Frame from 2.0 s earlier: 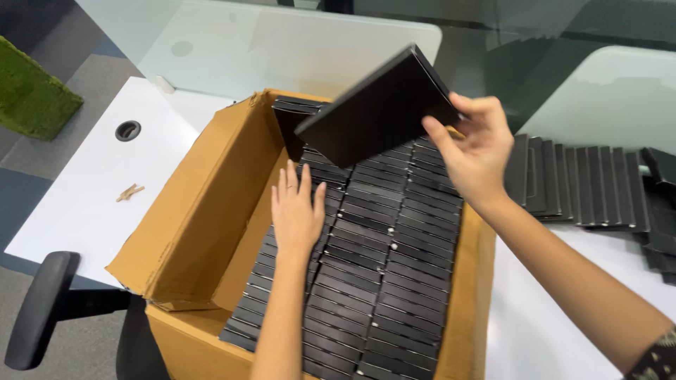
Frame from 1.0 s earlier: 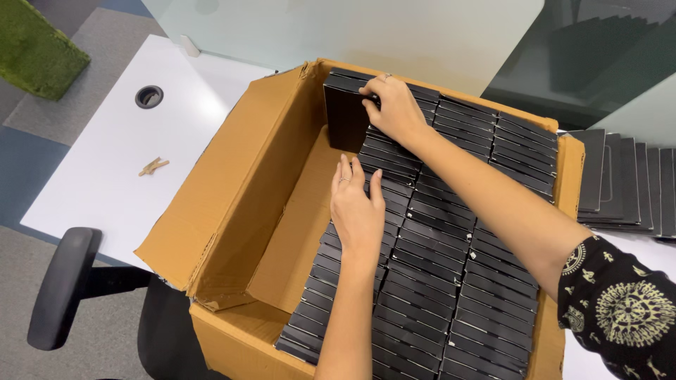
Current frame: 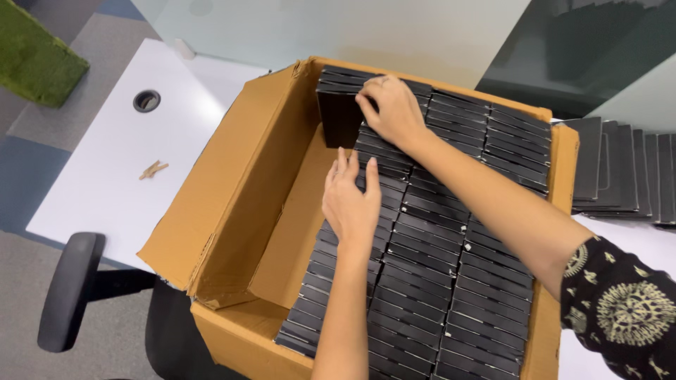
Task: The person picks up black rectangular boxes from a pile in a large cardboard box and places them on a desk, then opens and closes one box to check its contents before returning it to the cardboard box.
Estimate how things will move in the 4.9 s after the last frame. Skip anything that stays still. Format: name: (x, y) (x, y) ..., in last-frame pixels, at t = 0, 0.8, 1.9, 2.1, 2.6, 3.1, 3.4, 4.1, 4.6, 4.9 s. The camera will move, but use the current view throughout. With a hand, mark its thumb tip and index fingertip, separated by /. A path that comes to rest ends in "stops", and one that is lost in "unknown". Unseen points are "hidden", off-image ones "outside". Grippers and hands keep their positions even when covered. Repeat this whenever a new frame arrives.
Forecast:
slim black box: (340, 116) (304, 100) stops
slim black box: (584, 158) (584, 158) (584, 158) (594, 150) outside outside outside outside outside outside
left hand: (373, 161)/(354, 152) (514, 182)/(484, 147) (534, 197)/(554, 163) (537, 193)/(556, 170) (650, 240)/(621, 216) (666, 281)/(624, 255) outside/(667, 276) (668, 341)/(667, 321) outside/(675, 324) outside/(672, 324)
right hand: (359, 99)/(364, 97) (565, 242)/(564, 203) outside outside outside outside outside outside/(674, 320) outside outside

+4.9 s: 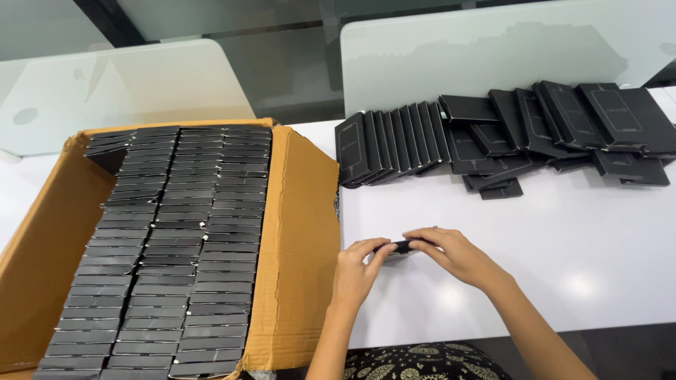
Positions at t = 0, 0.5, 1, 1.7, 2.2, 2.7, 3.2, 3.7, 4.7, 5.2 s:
left hand: (392, 247)/(386, 240) (386, 231)/(382, 240) (389, 248)/(386, 232) (373, 254)/(384, 235) (374, 248)/(384, 228) (368, 243)/(382, 223) (377, 245)/(382, 225) (408, 254)/(383, 222) (384, 239)/(385, 229) (387, 244)/(387, 234)
right hand: (413, 246)/(405, 237) (415, 238)/(415, 230) (415, 250)/(412, 235) (435, 247)/(428, 248) (433, 255)/(407, 254) (434, 252)/(410, 263) (446, 228)/(436, 224) (430, 238)/(427, 222) (431, 240)/(426, 234) (425, 241)/(419, 233)

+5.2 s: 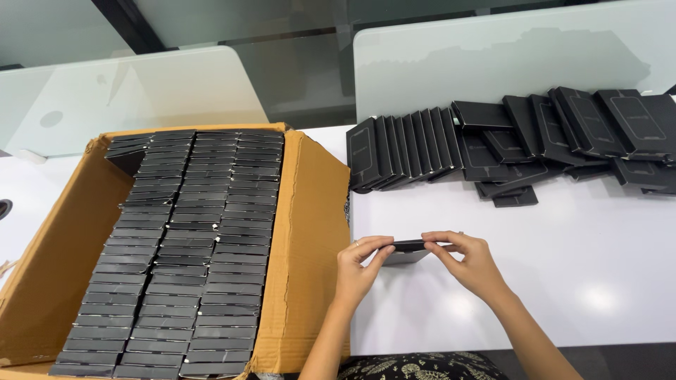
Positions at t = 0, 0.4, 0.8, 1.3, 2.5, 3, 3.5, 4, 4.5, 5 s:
slim black box: (405, 252) (408, 255) (414, 255) (418, 242) (65, 157) (135, 172) (135, 176) (124, 165) stops
left hand: (390, 248)/(391, 238) (394, 259)/(396, 246) (403, 256)/(399, 247) (319, 245)/(311, 230) (136, 239)/(131, 232) (131, 239)/(128, 232) (133, 238)/(130, 231) (142, 242)/(125, 232) (164, 229)/(126, 215) (376, 174)/(351, 147)
right hand: (429, 247)/(423, 239) (434, 256)/(428, 247) (432, 255)/(435, 248) (451, 236)/(451, 222) (105, 142)/(106, 131) (159, 157)/(163, 152) (159, 162)/(161, 153) (185, 211)/(181, 183) (265, 216)/(253, 195) (373, 216)/(360, 189)

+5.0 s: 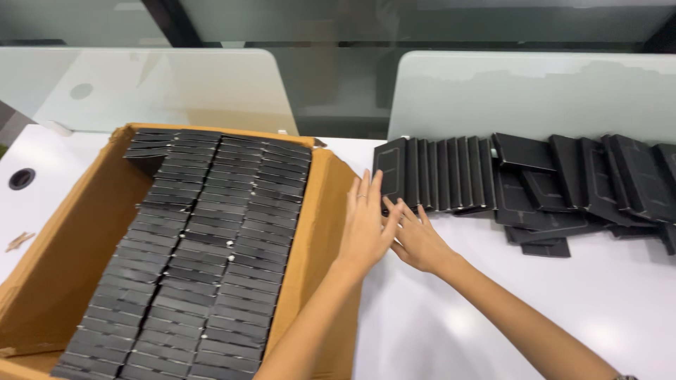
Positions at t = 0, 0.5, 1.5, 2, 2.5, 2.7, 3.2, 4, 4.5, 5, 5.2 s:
slim black box: (390, 172) (384, 165) (415, 221) (442, 250) (444, 273) (443, 276) (443, 281) (443, 269) (441, 273) stops
left hand: (399, 206)/(375, 173) (380, 218)/(376, 179) (383, 255)/(375, 241) (406, 275)/(368, 253) (435, 274)/(437, 255) (436, 275)/(438, 259) (447, 279)/(440, 266) (439, 245)/(425, 244) (440, 261)/(431, 243) (416, 269)/(428, 243) (410, 267)/(426, 243)
right hand: (388, 243)/(378, 213) (412, 256)/(411, 228) (456, 233)/(466, 206) (471, 244)/(467, 230) (454, 271)/(449, 255) (454, 273)/(447, 259) (458, 270)/(451, 265) (461, 264)/(458, 253) (470, 263)/(454, 246) (476, 274)/(445, 269) (476, 275)/(441, 270)

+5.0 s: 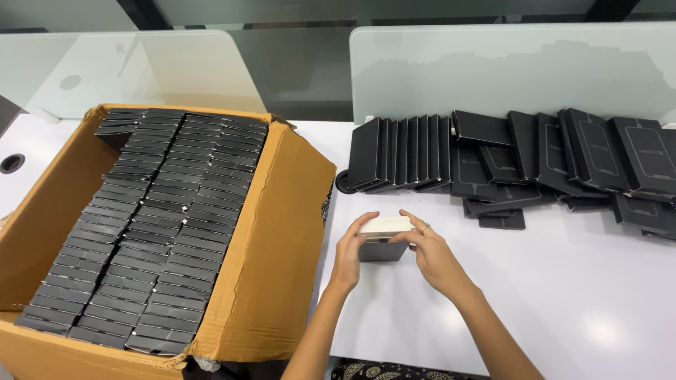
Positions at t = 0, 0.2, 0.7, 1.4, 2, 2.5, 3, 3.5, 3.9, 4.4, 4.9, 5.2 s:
slim black box: (383, 241) (382, 242) (379, 243) (386, 244) (386, 244) (386, 246) (387, 250) (384, 252) (380, 249) (214, 136) (17, 86) (61, 116)
left hand: (363, 238)/(378, 216) (355, 236)/(376, 216) (348, 233)/(374, 216) (357, 239)/(372, 216) (386, 239)/(373, 215) (377, 234)/(374, 221) (372, 237)/(374, 229) (376, 250)/(377, 237) (364, 244)/(364, 232) (119, 228)/(107, 215) (97, 231)/(93, 223) (92, 229)/(91, 221)
right hand: (422, 246)/(393, 241) (423, 247)/(388, 241) (417, 252)/(380, 250) (418, 230)/(410, 208) (411, 235)/(406, 215) (413, 234)/(404, 227) (408, 240)/(403, 230) (412, 247)/(407, 239) (411, 248)/(414, 238) (306, 128)/(320, 126) (105, 76)/(112, 66) (113, 103)/(120, 95)

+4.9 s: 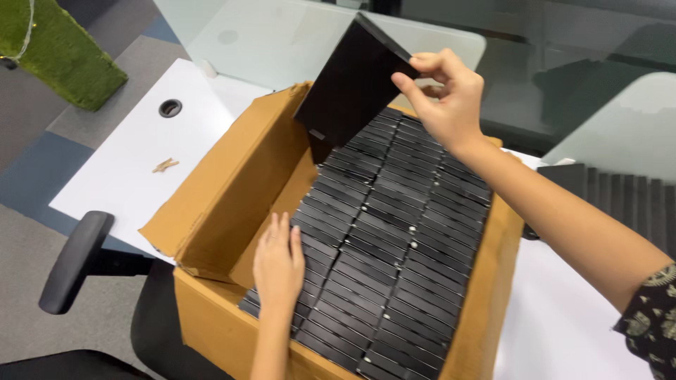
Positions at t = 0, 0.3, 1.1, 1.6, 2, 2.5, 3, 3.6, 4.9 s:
slim black box: (354, 81) (311, 102) (312, 139) (322, 135) stops
slim black box: (560, 185) (560, 185) (560, 185) (560, 185) (560, 185) (560, 185) (548, 198) (556, 199) (618, 360)
left hand: (295, 230)/(283, 215) (294, 228)/(284, 214) (294, 224)/(283, 212) (294, 229)/(281, 215) (414, 220)/(389, 184) (543, 248)/(550, 210) (522, 243)/(522, 206) (520, 241)/(517, 208) (565, 319)/(554, 290)
right hand: (400, 77)/(415, 68) (342, 92)/(352, 85) (330, 131)/(341, 123) (368, 147)/(381, 136) (486, 211)/(495, 200) (540, 233)/(570, 223) (527, 237)/(575, 216) (568, 226)/(583, 221) (618, 360)/(618, 340)

